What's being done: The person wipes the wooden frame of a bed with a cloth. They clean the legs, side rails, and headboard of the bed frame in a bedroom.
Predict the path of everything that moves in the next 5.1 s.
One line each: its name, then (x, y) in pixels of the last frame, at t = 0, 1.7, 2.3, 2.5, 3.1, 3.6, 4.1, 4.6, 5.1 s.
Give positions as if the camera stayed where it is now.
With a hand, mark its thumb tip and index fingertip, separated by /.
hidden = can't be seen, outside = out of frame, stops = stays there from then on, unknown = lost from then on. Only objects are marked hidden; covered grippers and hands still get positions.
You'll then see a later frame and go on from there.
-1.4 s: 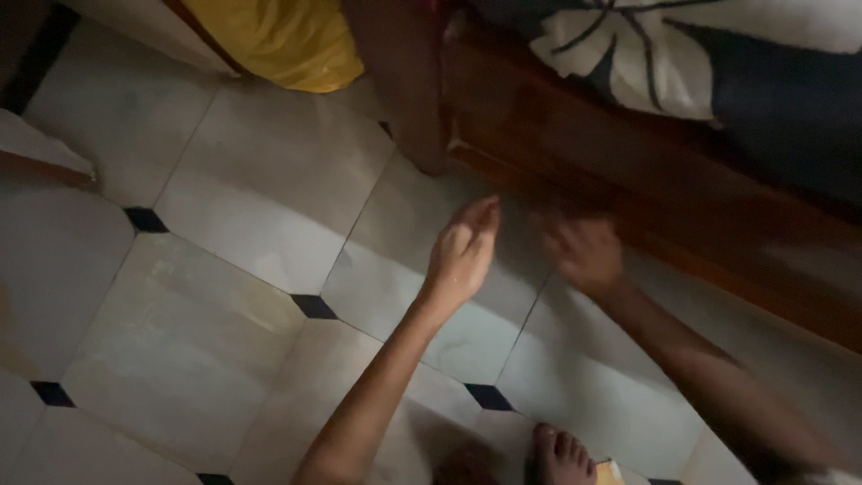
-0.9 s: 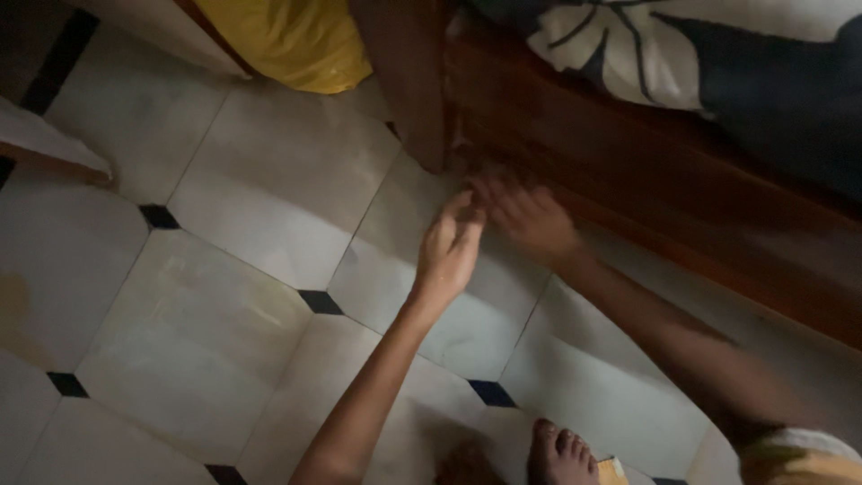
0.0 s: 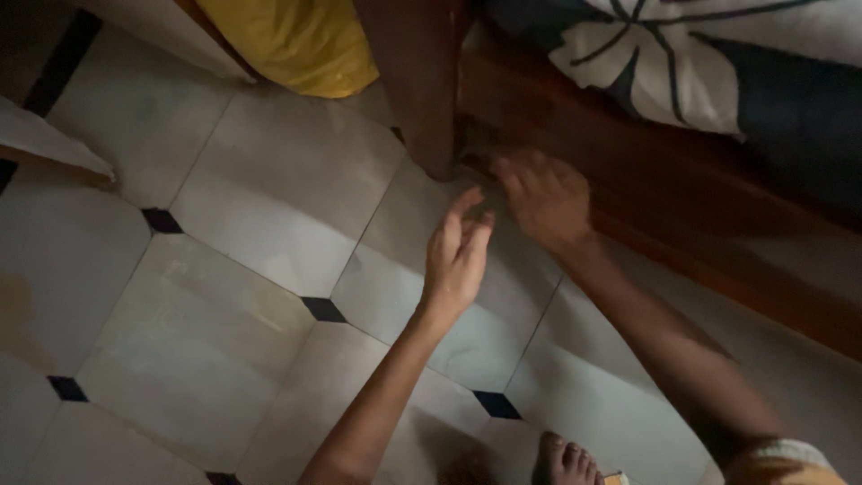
brown patterned cloth: (496, 164) hidden hidden hidden outside outside outside hidden hidden
left hand: (489, 214)/(477, 189) (395, 211)/(374, 150) (412, 223)/(390, 190) (415, 229)/(392, 191) (333, 204)/(319, 89) outside unknown
right hand: (514, 186)/(507, 159) (392, 72)/(346, 27) (432, 203)/(410, 182) (437, 211)/(427, 196) (388, 33)/(362, 5) unknown

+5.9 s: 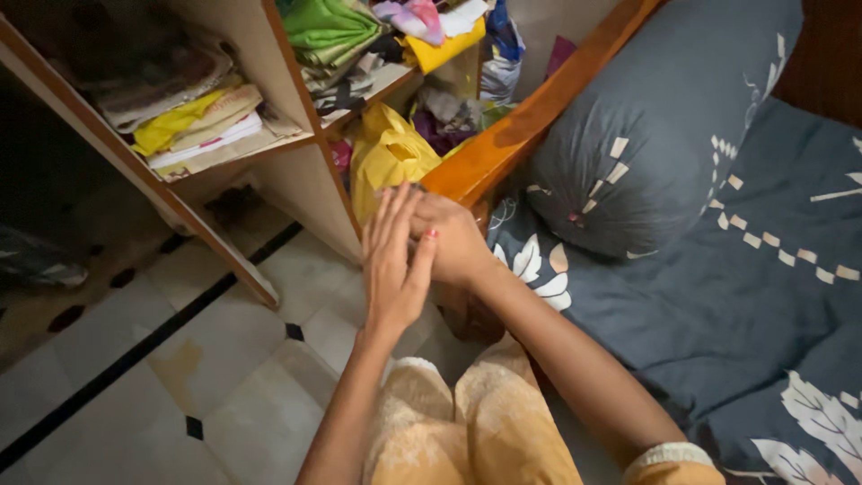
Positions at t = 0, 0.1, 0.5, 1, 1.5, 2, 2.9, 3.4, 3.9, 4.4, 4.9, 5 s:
brown patterned cloth: (415, 193) (417, 186) (447, 151) (447, 181) (474, 144) (471, 167) (466, 214) (522, 95) (536, 77) (530, 76) (521, 100) (521, 104)
left hand: (429, 231)/(414, 190) (428, 228)/(414, 186) (431, 227)/(417, 191) (436, 196)/(434, 173) (454, 173)/(447, 150) (475, 168)/(461, 144) (449, 148)/(476, 156) (475, 97)/(491, 91) (445, 119)/(466, 110) (483, 101)/(488, 85) (508, 107)/(517, 104) (508, 105)/(517, 103)
right hand: (401, 244)/(391, 213) (408, 233)/(396, 201) (445, 157)/(444, 149) (445, 196)/(439, 175) (473, 158)/(465, 142) (464, 177)/(462, 165) (448, 214)/(443, 201) (524, 102)/(524, 86) (548, 77)/(545, 64) (531, 91)/(534, 73) (499, 148)/(518, 99) (518, 135)/(524, 99)

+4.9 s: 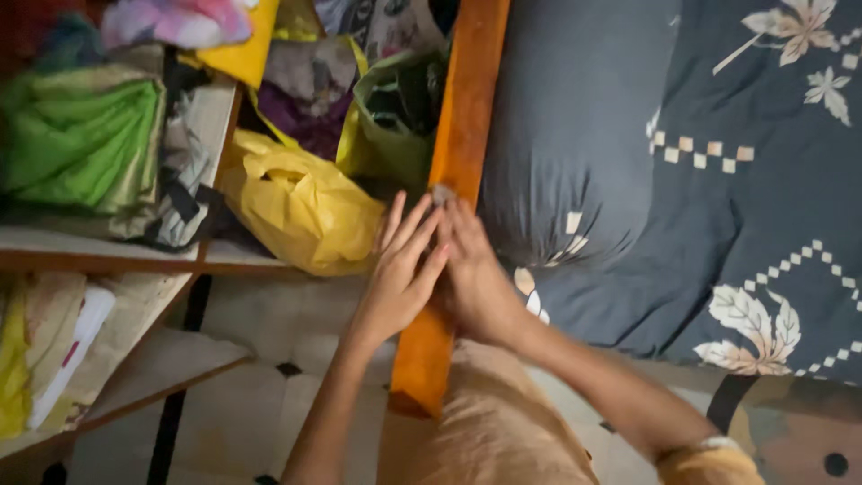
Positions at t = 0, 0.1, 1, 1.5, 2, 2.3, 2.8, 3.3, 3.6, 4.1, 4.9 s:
brown patterned cloth: (442, 197) (437, 183) (426, 221) (449, 81) outside outside outside outside outside outside outside
left hand: (444, 247)/(441, 210) (443, 243)/(442, 209) (416, 294)/(412, 238) (470, 136)/(449, 103) outside outside outside outside outside outside (388, 112)/(422, 106)
right hand: (446, 271)/(441, 203) (452, 227)/(439, 178) (434, 264)/(433, 195) (452, 125)/(449, 72) outside outside outside outside outside outside (440, 17)/outside

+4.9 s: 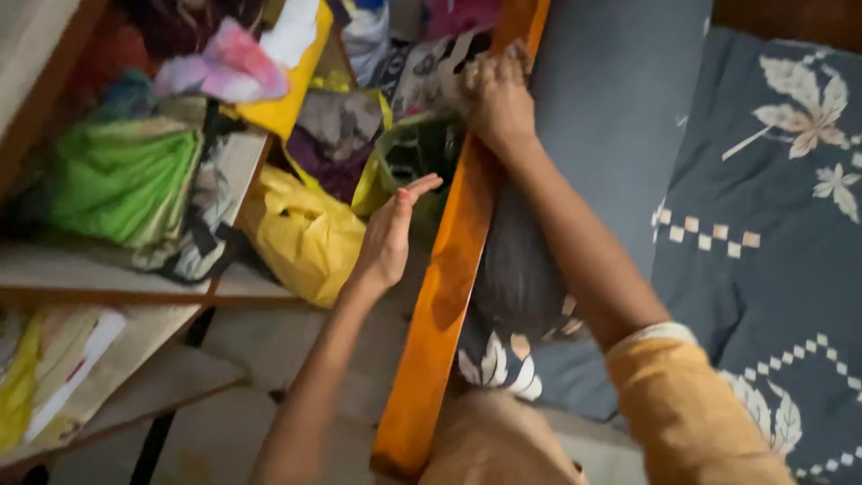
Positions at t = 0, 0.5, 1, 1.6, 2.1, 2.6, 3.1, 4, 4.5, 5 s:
brown patterned cloth: (478, 77) (434, 270) (392, 393) outside (466, 319) (457, 367) (454, 445) (437, 377) outside hidden
left hand: (400, 192)/(434, 182) (337, 356)/(385, 317) (331, 401)/(382, 353) (361, 436)/(373, 374) (406, 447)/(411, 392) outside/(430, 404) (423, 472)/(443, 398) (451, 447)/(413, 388) outside/(506, 461) unknown
right hand: (462, 97)/(485, 58) (450, 292)/(442, 252) (389, 416)/(395, 375) outside/(396, 466) (462, 338)/(467, 310) (448, 375)/(460, 346) (453, 453)/(457, 425) (462, 361)/(435, 358) (589, 428)/(538, 427) unknown

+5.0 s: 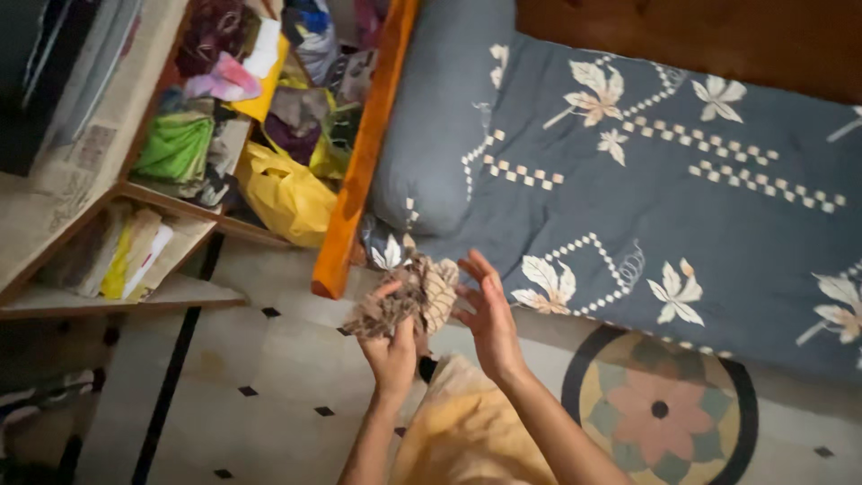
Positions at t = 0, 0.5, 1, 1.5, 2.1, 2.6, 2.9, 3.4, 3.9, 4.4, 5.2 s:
brown patterned cloth: (408, 299) (666, 231) (817, 88) outside outside outside outside outside outside outside outside
left hand: (410, 308)/(397, 282) (654, 256)/(653, 201) (805, 99)/(781, 39) outside outside outside outside outside outside outside outside
right hand: (478, 282)/(468, 255) (685, 228)/(672, 205) outside/(809, 70) outside outside outside outside outside outside outside outside

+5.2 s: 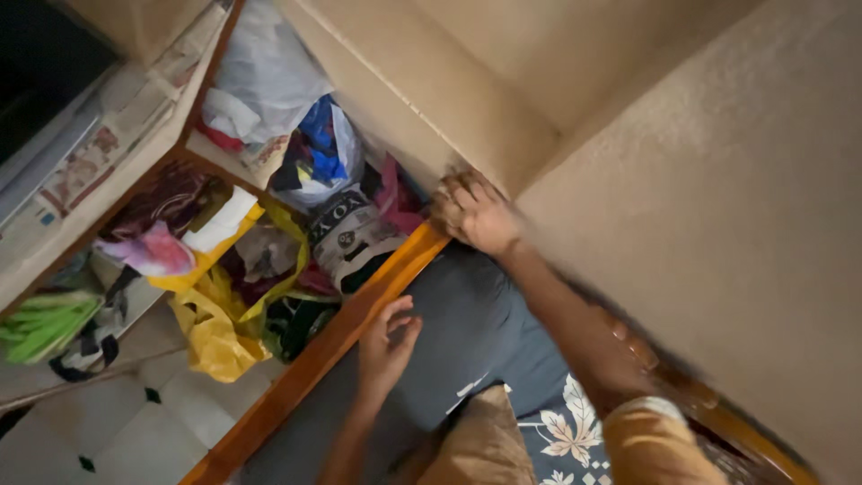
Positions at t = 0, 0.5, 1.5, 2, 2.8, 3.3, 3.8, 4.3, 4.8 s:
brown patterned cloth: (451, 198) (461, 183) (455, 229) (459, 226) (440, 224) (463, 243) (491, 250) (473, 237) (532, 297)
left hand: (419, 318)/(410, 298) (432, 236)/(421, 217) (431, 237)/(431, 220) (433, 269)/(428, 250) (426, 269)/(425, 257) (446, 268)/(441, 252) (471, 273)/(466, 256) (464, 285)/(463, 272) (514, 299)/(512, 287)
right hand: (444, 226)/(437, 197) (447, 187)/(451, 173) (436, 223)/(476, 209) (441, 217)/(466, 207) (442, 238)/(443, 212) (455, 262)/(471, 228) (496, 269)/(503, 250) (479, 257)/(485, 243) (526, 291)/(533, 276)

